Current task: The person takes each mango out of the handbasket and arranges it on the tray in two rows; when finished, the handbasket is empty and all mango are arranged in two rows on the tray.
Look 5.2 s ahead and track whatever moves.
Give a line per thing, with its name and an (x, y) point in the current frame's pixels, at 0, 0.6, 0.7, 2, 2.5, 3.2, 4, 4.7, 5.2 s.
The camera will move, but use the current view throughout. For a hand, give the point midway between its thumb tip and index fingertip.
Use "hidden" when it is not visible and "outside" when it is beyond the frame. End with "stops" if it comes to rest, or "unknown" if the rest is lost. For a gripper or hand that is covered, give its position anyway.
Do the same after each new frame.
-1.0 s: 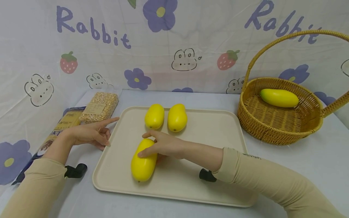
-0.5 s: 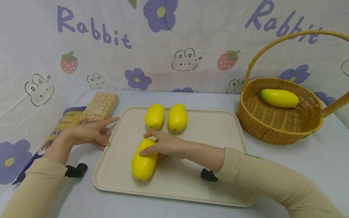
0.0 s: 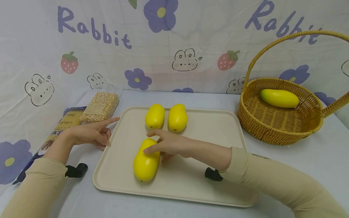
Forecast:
right hand: (152, 141) (160, 126) (162, 121) (229, 64) (254, 70) (263, 72) (274, 78) (272, 84) (268, 93)

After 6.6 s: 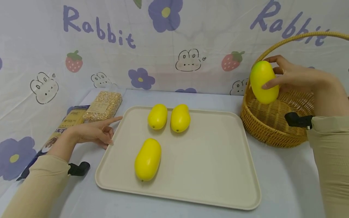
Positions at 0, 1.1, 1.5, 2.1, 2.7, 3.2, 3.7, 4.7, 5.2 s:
yellow mango with green tip: (264, 82) (226, 95) (214, 104) (201, 117) (189, 135) (185, 147) (181, 155) (181, 162) (182, 163)
right hand: (257, 78) (221, 90) (209, 98) (196, 110) (185, 125) (180, 134) (177, 140) (175, 149) (176, 148)

